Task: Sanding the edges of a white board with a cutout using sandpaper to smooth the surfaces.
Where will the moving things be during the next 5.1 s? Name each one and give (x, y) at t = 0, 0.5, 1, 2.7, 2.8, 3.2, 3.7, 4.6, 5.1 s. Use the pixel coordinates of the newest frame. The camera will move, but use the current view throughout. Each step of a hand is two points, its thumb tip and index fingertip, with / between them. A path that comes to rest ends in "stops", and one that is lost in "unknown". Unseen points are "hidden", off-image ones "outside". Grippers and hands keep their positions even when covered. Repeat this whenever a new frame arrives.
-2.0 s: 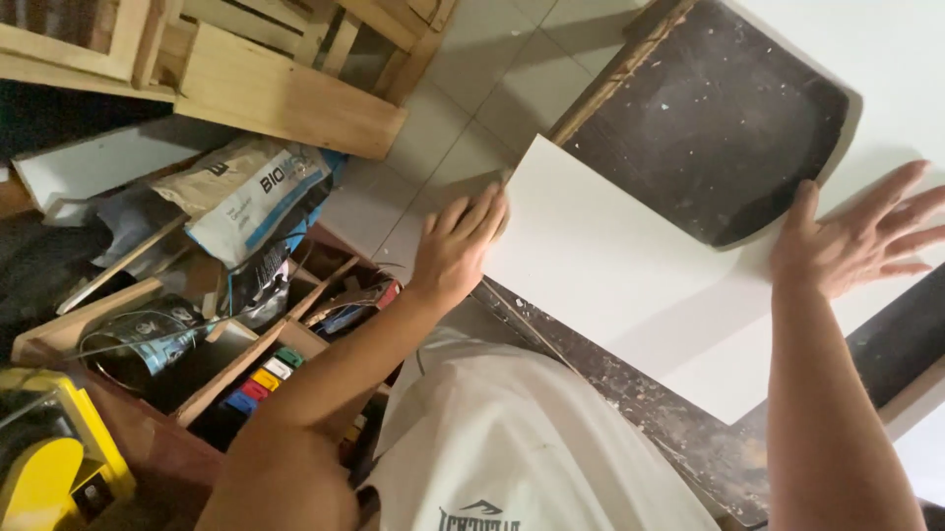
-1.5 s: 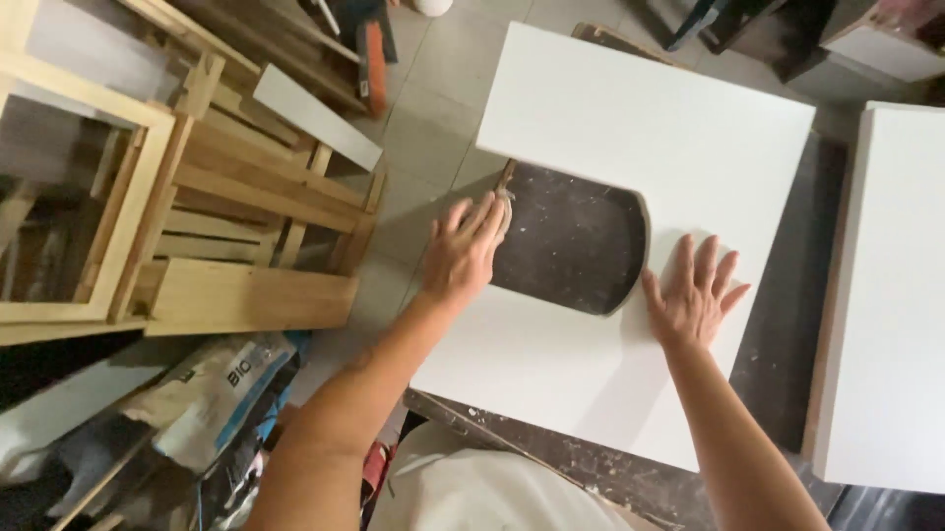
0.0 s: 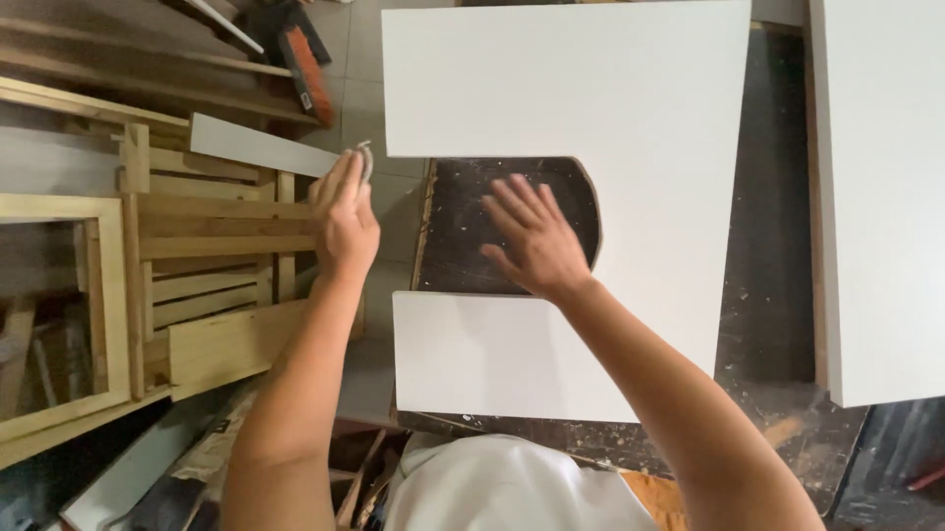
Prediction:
white board with U-shaped cutout: (642, 211) (642, 211) (644, 231) (818, 232) (804, 221) (719, 240) (501, 240) (481, 262) (473, 265)
folded sandpaper disc: (363, 165) (559, 188) (364, 308) (681, 252) (691, 243) (634, 237) (423, 219) (426, 232) (422, 232)
left hand: (359, 183)/(358, 155) (557, 202)/(574, 184) (354, 299)/(361, 290) (684, 252)/(682, 241) (696, 243)/(697, 229) (628, 242)/(638, 229) (430, 216)/(425, 212) (422, 234)/(426, 238) (416, 229)/(414, 243)
right hand: (480, 253)/(482, 200) (638, 273)/(683, 235) (621, 364)/(667, 327) outside outside outside (782, 441)/(754, 419) (673, 447)/(646, 435) (646, 448)/(625, 456)

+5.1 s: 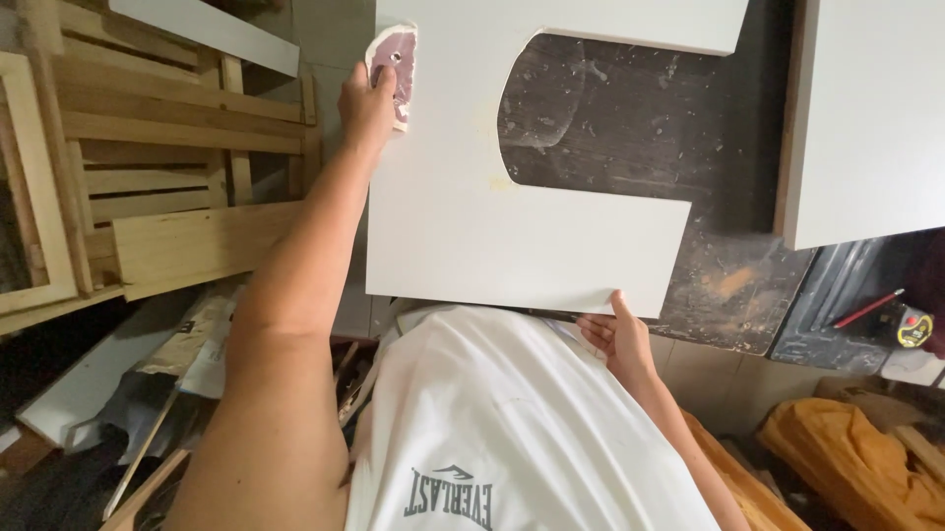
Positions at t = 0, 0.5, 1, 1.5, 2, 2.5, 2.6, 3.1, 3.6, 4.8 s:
folded sandpaper disc: (393, 75) (397, 67) (460, 140) (466, 149) (464, 145) (470, 116) (470, 179) (467, 132) (479, 196) (470, 192)
left hand: (385, 70)/(384, 90) (380, 84)/(381, 90) (504, 189)/(490, 134) (522, 219)/(493, 135) (521, 220)/(492, 136) (532, 202)/(501, 116) (521, 241)/(501, 153) (528, 208)/(501, 126) (523, 257)/(505, 177) (512, 270)/(501, 191)
right hand: (616, 290)/(595, 308) (608, 243)/(620, 241) (596, 203)/(612, 173) (593, 204)/(610, 171) (592, 207)/(607, 166) stops

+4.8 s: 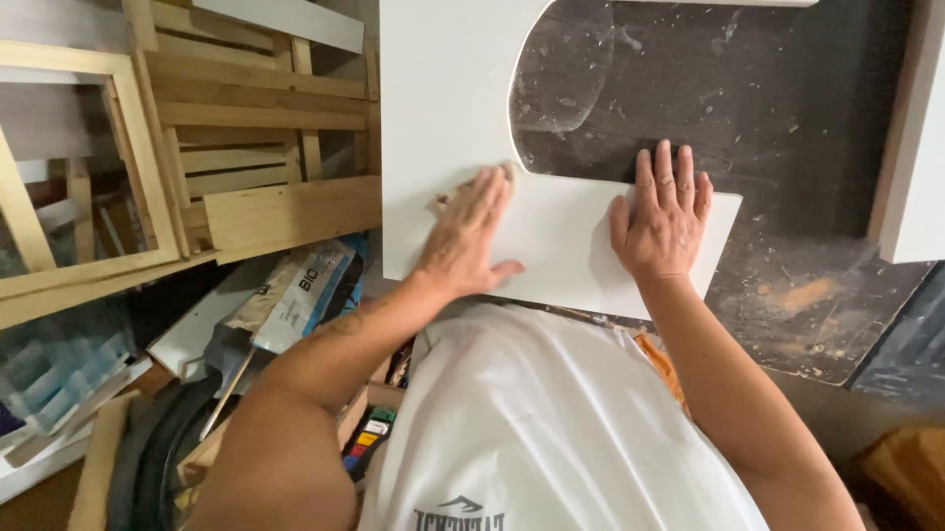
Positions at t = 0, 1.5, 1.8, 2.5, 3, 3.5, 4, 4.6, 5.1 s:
folded sandpaper disc: (478, 187) (510, 186) (507, 183) (512, 186) (461, 153) (466, 140) (480, 154) (479, 176) (478, 73)
left hand: (524, 270)/(510, 186) (517, 273)/(540, 195) (518, 273)/(539, 192) (525, 270)/(543, 193) (500, 240)/(505, 163) (511, 244)/(517, 165) (513, 243)/(521, 166) (508, 249)/(517, 178) (530, 164)/(508, 78)

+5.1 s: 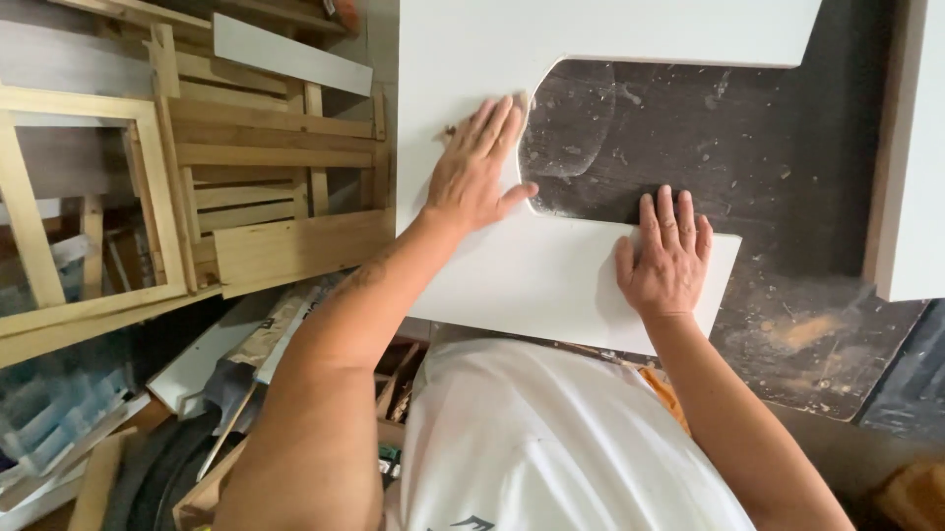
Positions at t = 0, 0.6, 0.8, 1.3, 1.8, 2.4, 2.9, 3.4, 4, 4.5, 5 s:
folded sandpaper disc: (489, 118) (489, 202) (502, 104) (535, 42) (514, 76) (491, 103) (517, 61) (533, 38) (501, 200) (495, 206) (500, 224)
left hand: (537, 202)/(517, 123) (531, 268)/(520, 191) (549, 179)/(532, 104) (578, 139)/(563, 50) (552, 167)/(544, 79) (533, 189)/(527, 105) (554, 149)/(547, 64) (567, 136)/(563, 52) (523, 266)/(529, 190) (515, 270)/(522, 203) (533, 297)/(535, 220)

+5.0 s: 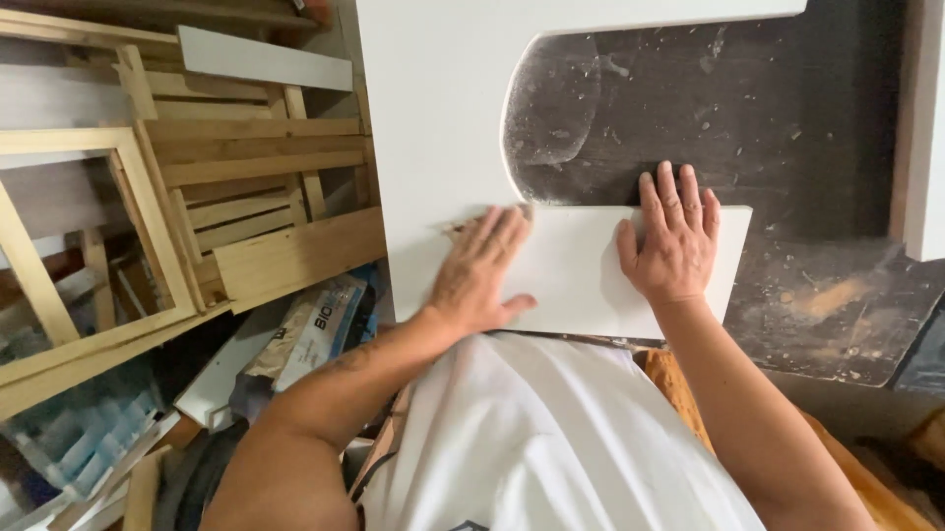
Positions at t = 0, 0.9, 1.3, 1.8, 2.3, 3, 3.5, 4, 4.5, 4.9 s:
folded sandpaper disc: (492, 223) (461, 180) (506, 219) (473, 197) (498, 245) (492, 220) (493, 218) (489, 196) (476, 102) (663, 0)
left hand: (534, 294)/(526, 215) (523, 262)/(505, 189) (551, 288)/(534, 210) (530, 273)/(519, 204) (541, 307)/(526, 229) (538, 294)/(526, 219) (541, 281)/(520, 202) (540, 265)/(525, 181) (546, 176)/(517, 84) (715, 102)/outside

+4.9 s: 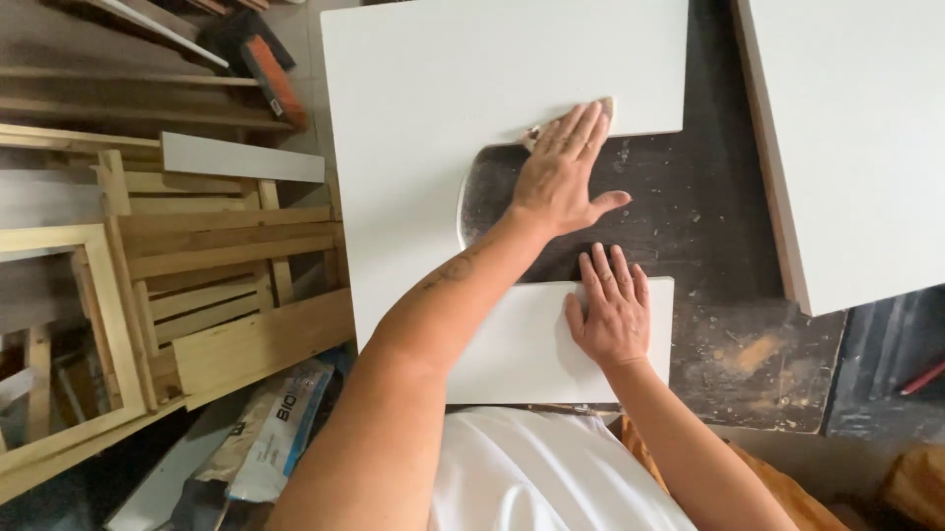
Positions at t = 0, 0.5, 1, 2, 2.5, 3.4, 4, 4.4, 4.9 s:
folded sandpaper disc: (571, 124) (590, 126) (552, 130) (465, 121) (287, 221) (369, 264) (440, 264) (444, 281) (435, 228)
left hand: (622, 197)/(595, 116) (641, 196)/(613, 120) (619, 192)/(592, 120) (493, 156)/(484, 109) (280, 236)/(279, 212) (352, 276)/(365, 259) (452, 299)/(461, 258) (474, 344)/(467, 277) (481, 291)/(461, 228)
right hand: (569, 295)/(580, 254) (566, 295)/(578, 255) (565, 296)/(579, 256) (566, 286)/(582, 246) (404, 230)/(412, 166) (456, 319)/(467, 260) (526, 323)/(546, 284) stops

